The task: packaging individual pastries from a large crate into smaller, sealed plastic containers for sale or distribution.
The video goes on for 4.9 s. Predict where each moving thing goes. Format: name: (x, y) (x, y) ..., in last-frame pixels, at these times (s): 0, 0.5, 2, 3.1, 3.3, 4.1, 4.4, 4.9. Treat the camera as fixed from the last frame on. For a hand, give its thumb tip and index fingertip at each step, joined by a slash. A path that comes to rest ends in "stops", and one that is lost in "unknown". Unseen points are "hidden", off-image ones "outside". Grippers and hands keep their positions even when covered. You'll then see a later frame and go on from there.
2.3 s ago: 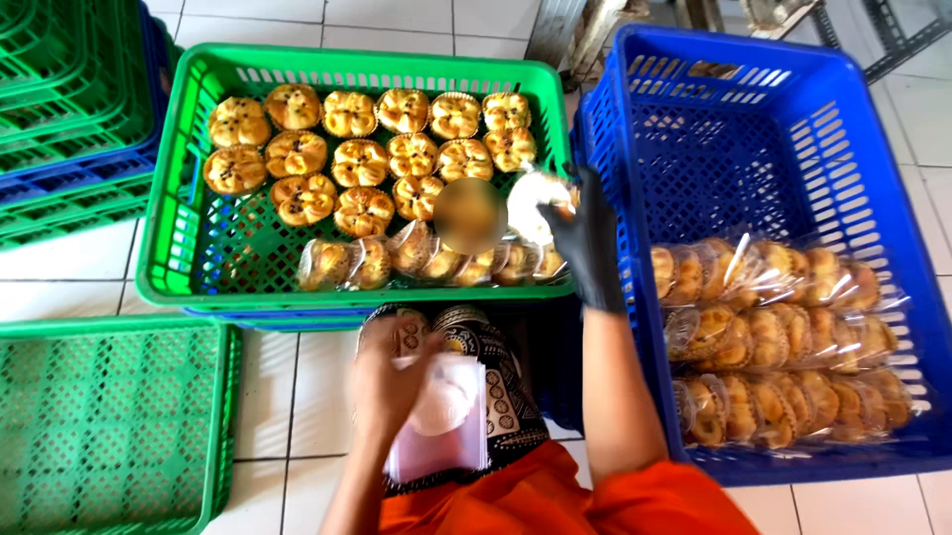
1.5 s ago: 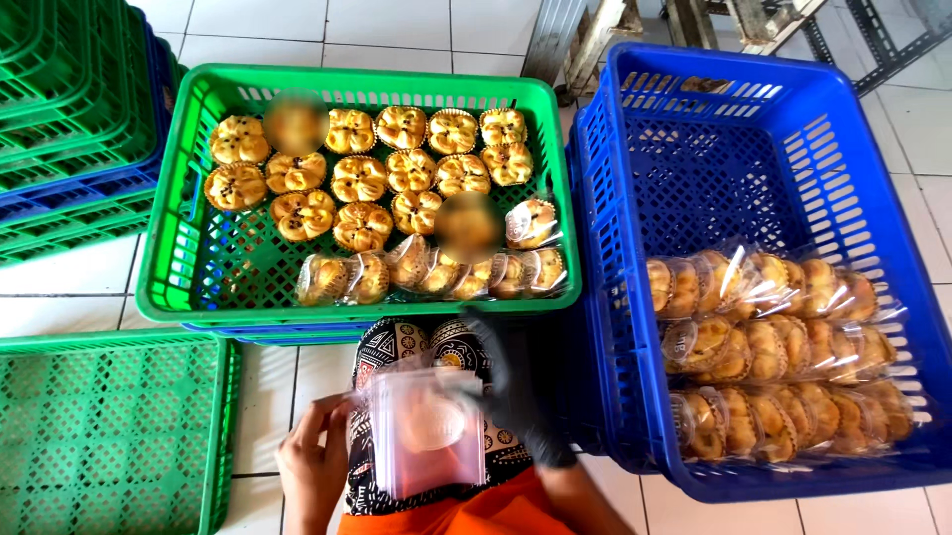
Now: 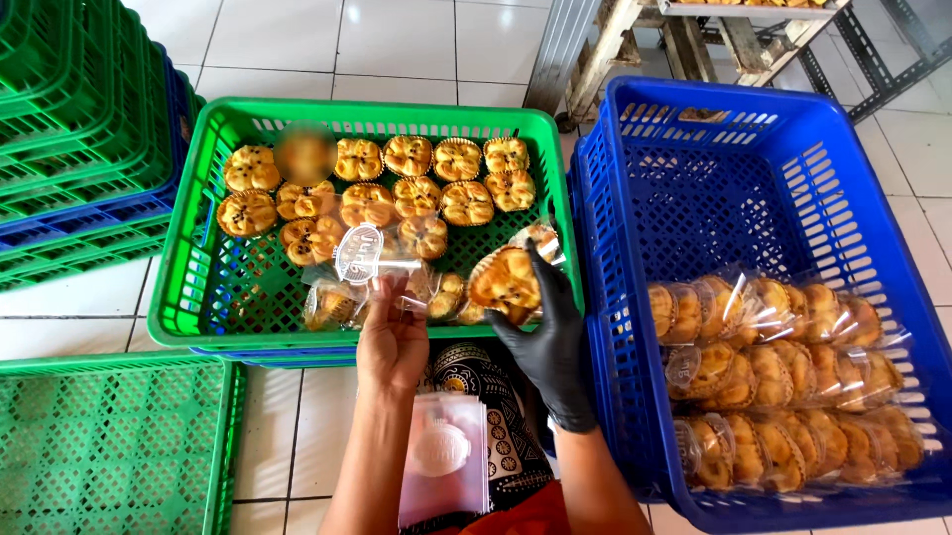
golden pastry in paper cup: (506, 284) (463, 305) (436, 307) (504, 243) stops
golden pastry in paper cup: (422, 236) (422, 236) (422, 236) (422, 236) (418, 239) (480, 312) (447, 348) (434, 350)
clear plastic bag with logo: (375, 263) (392, 281) (434, 302) (500, 246) stops
clear plastic bag with logo: hidden hidden hidden (366, 388) (349, 353) (397, 296) (398, 313) (420, 325)
left hand: (380, 287)/(390, 279) (397, 302)/(407, 289) (476, 352)/(475, 351) (331, 411)/(342, 409) (335, 384)/(332, 389) (362, 328)/(371, 325) (379, 341)/(383, 339) (432, 354)/(428, 351)
right hand: (484, 305)/(529, 243) (453, 334)/(483, 273) (468, 324)/(460, 299) (436, 244)/(416, 210) (443, 249)/(427, 219) (469, 333)/(515, 276) (454, 372)/(455, 309) (433, 382)/(461, 316)

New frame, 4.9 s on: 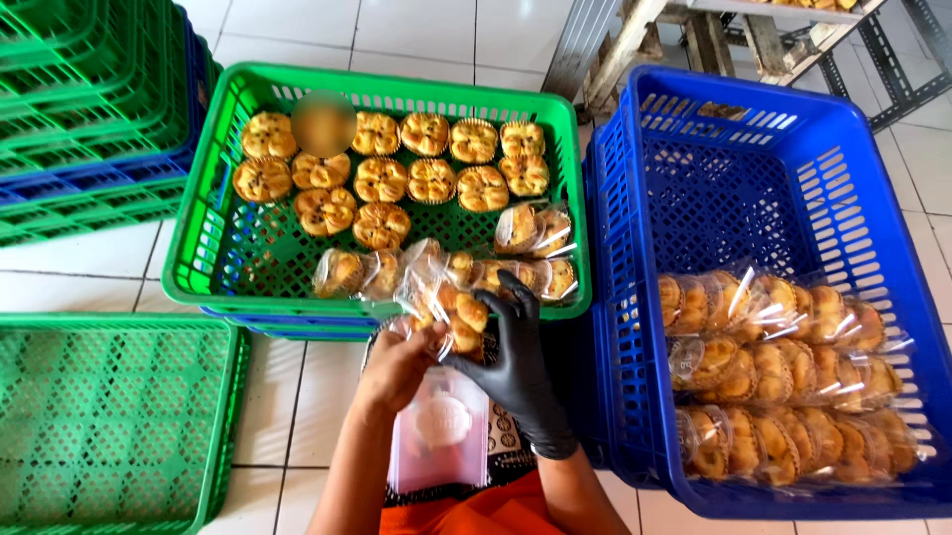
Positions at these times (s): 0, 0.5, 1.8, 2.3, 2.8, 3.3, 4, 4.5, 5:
golden pastry in paper cup: (454, 317) (434, 305) (489, 225) stops
golden pastry in paper cup: (381, 224) (381, 224) (373, 216) (477, 241) (482, 308) (511, 311) (504, 297) (466, 341) (448, 324)
clear plastic bag with logo: (434, 297) (437, 299) (484, 225) stops
clear plastic bag with logo: hidden hidden (416, 408) (413, 387) (411, 356) (434, 307) (428, 274) (420, 289) (443, 311)
left hand: (445, 326)/(440, 324) (470, 343)/(467, 348) (380, 413)/(383, 412) (371, 398)/(381, 373) (362, 361)/(375, 362) (427, 332)/(436, 328) (420, 299)/(431, 292) (439, 325)/(450, 314) (443, 327)/(455, 322)
right hand: (447, 351)/(479, 288) (462, 324)/(458, 295) (366, 241)/(391, 215) (462, 271)/(492, 213) (466, 347)/(498, 270) (481, 344)/(527, 268) (489, 325)/(529, 251) (471, 388)/(481, 300) (458, 356)/(460, 326)

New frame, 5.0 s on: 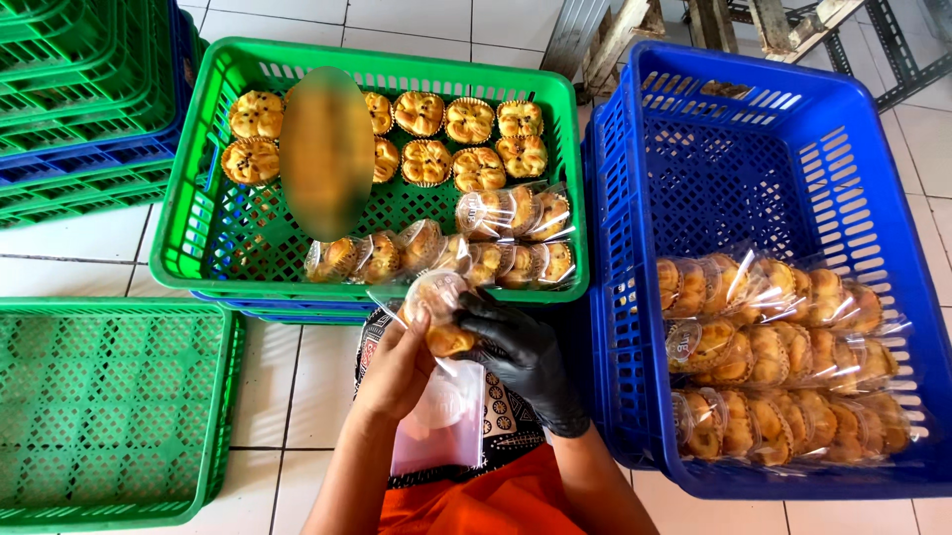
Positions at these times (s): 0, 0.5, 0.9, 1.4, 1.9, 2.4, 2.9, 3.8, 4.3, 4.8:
golden pastry in paper cup: (442, 312) (448, 219) (457, 203) stops
golden pastry with chocolate chips: (318, 190) (318, 190) (318, 190) (318, 195) (318, 200) (357, 165) (513, 281) (510, 283) (502, 279) (484, 301)
clear plastic bag with logo: (437, 299) (448, 215) stops
clear plastic bag with logo: hidden hidden (416, 359) (388, 353) (404, 365) (398, 366) (378, 239) (407, 251) (424, 253) (446, 262)
left hand: (437, 314)/(450, 309) (429, 331)/(425, 326) (397, 413)/(375, 423) (373, 404)/(358, 406) (370, 416)/(375, 384) (370, 375)/(358, 394) (384, 273)/(392, 266) (400, 276)/(419, 272) (419, 277)/(441, 273) (478, 305)/(467, 293)
right hand: (452, 344)/(454, 314) (478, 232)/(479, 214) (457, 200)/(449, 189) (390, 183)/(385, 169) (321, 223)/(330, 169) (343, 198)/(367, 157) (488, 304)/(545, 251) (489, 308)/(523, 263) (491, 296)/(523, 254) (473, 327)/(502, 272)

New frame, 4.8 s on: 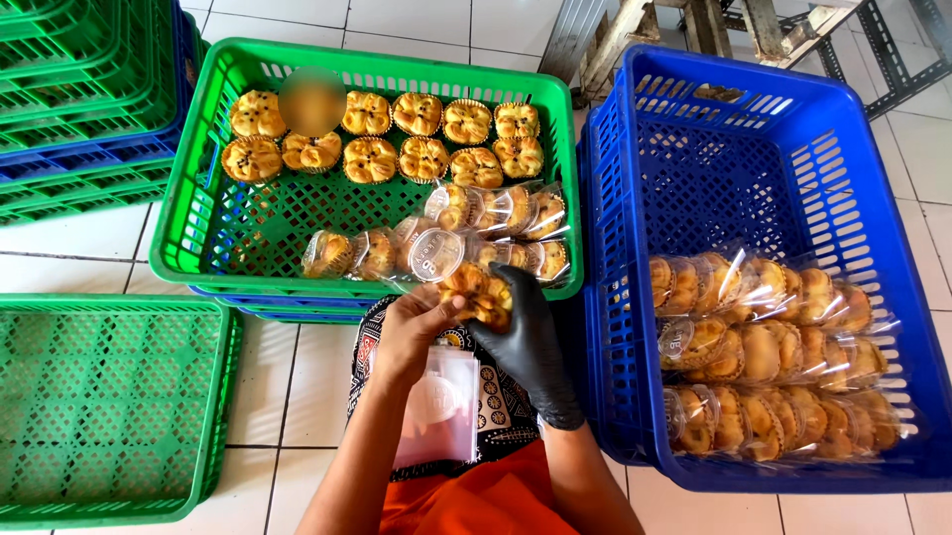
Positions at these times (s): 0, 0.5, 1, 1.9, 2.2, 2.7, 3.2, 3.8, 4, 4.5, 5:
golden pastry with chocolate chips: (476, 296) (445, 289) (406, 181) (409, 198) stops
golden pastry in paper cup: (369, 159) (369, 159) (369, 159) (370, 162) (384, 121) (438, 280) (489, 276) (475, 273) (457, 287) (434, 302) (395, 240)
clear plastic bag with logo: (439, 257) (441, 283) (406, 181) (407, 202) (407, 202) (407, 202) (407, 202) (407, 202) (407, 202) (407, 202) hidden
clear plastic bag with logo: hidden hidden (429, 396) (352, 341) (316, 275) (396, 251) (374, 251) (384, 258) (388, 261) (405, 283) (395, 239)
left hand: (470, 300)/(460, 288) (470, 325)/(460, 335) (400, 395)/(368, 406) (315, 357)/(319, 359) (293, 292)/(297, 292) (401, 283)/(414, 275) (383, 271)/(393, 265) (397, 282)/(413, 274) (399, 282)/(418, 275) (429, 295)/(424, 293) (427, 294)/(428, 313)
right hand: (465, 321)/(494, 267) (452, 316)/(449, 290) (407, 184)/(408, 174) (372, 195)/(375, 125) (375, 163)/(394, 111) (429, 316)/(439, 240) (479, 296)/(512, 256) (461, 294)/(493, 258) (455, 304)/(478, 269) (440, 334)/(476, 255) (421, 247)/(424, 210)

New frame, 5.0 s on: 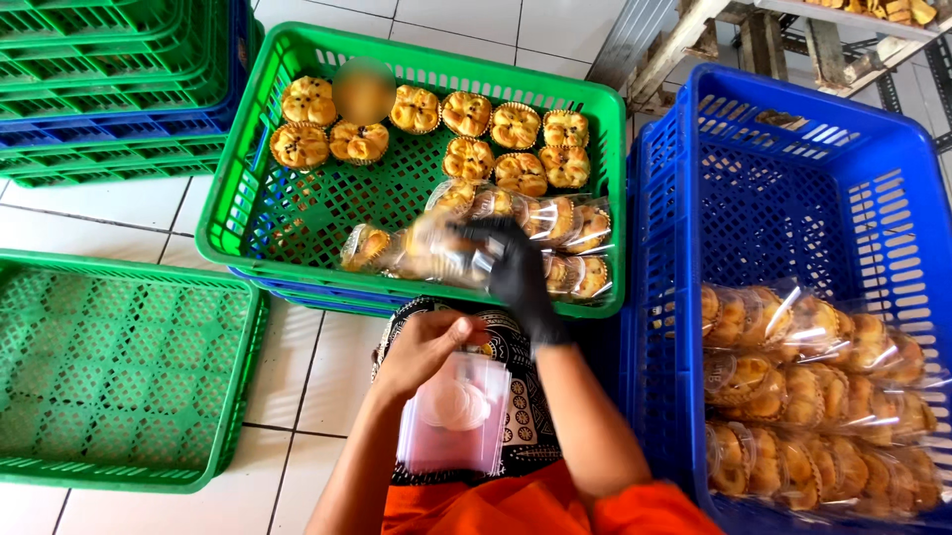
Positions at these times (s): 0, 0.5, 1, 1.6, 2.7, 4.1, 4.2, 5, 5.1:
golden pastry in paper cup: (442, 245) (412, 200) (420, 194) stops
golden pastry in paper cup: (564, 166) (564, 166) (561, 165) (519, 247) (424, 248) (385, 190) stops
golden pastry in paper cup: (521, 174) (521, 174) (521, 174) (521, 174) (521, 174) (532, 228) (511, 262) (490, 300) (479, 310)
clear plastic bag with logo: (442, 245) (412, 201) (415, 193) (415, 193) (415, 193) hidden hidden hidden hidden
clear plastic bag with logo: hidden (433, 404) (389, 322) (414, 244) (424, 249) (383, 190) stops
clear plastic bag with logo: hidden hidden hidden hidden hidden (402, 273) (416, 278) (444, 273) (443, 284)
left hand: (469, 304)/(465, 322) (388, 395)/(393, 399) (363, 325)/(362, 331) (373, 248)/(385, 254) (473, 314)/(473, 331) (400, 292)/(400, 295) (412, 292)/(416, 292) (462, 298)/(467, 294) (459, 305)/(464, 301)
right hand: (464, 254)/(472, 217) (429, 199)/(416, 183) (574, 189)/(574, 130) (507, 270)/(556, 229) (437, 273)/(427, 242) (521, 248)/(567, 191) (507, 289)/(547, 225) (487, 334)/(505, 273) (476, 347)/(503, 282)

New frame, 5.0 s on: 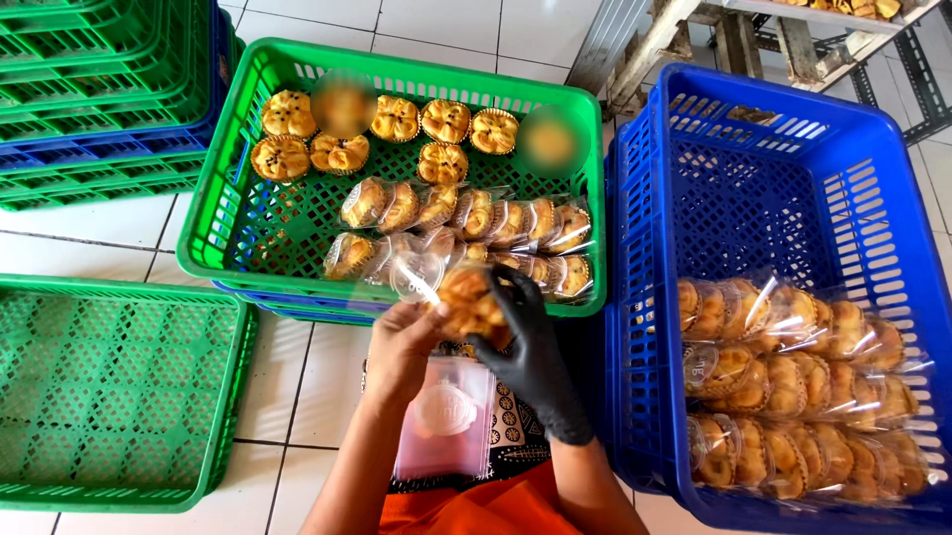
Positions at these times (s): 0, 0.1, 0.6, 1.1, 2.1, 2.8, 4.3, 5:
golden pastry in paper cup: (470, 303) (459, 313) (374, 288) (316, 242) (317, 237) (317, 237) hidden hidden
golden pastry in paper cup: (442, 163) (442, 163) (442, 163) (442, 163) (499, 239) (501, 300) (320, 234) (294, 244)
clear plastic bag with logo: (421, 278) (420, 288) (376, 283) (315, 241) (317, 237) (317, 237) hidden hidden
clear plastic bag with logo: hidden hidden hidden (440, 411) (386, 249) (415, 264) (322, 235) (294, 244)
left hand: (444, 302)/(449, 298) (441, 309)/(446, 306) (432, 331)/(437, 334) (403, 409)/(381, 428) (362, 275)/(370, 277) (413, 287)/(416, 286) (428, 355)/(412, 355) (382, 414)/(388, 411)
right hand: (469, 337)/(482, 276) (457, 351)/(480, 284) (412, 309)/(396, 272) (336, 243)/(326, 228) (494, 265)/(536, 207) (499, 326)/(530, 270) (333, 229)/(334, 218) (332, 179)/(349, 109)

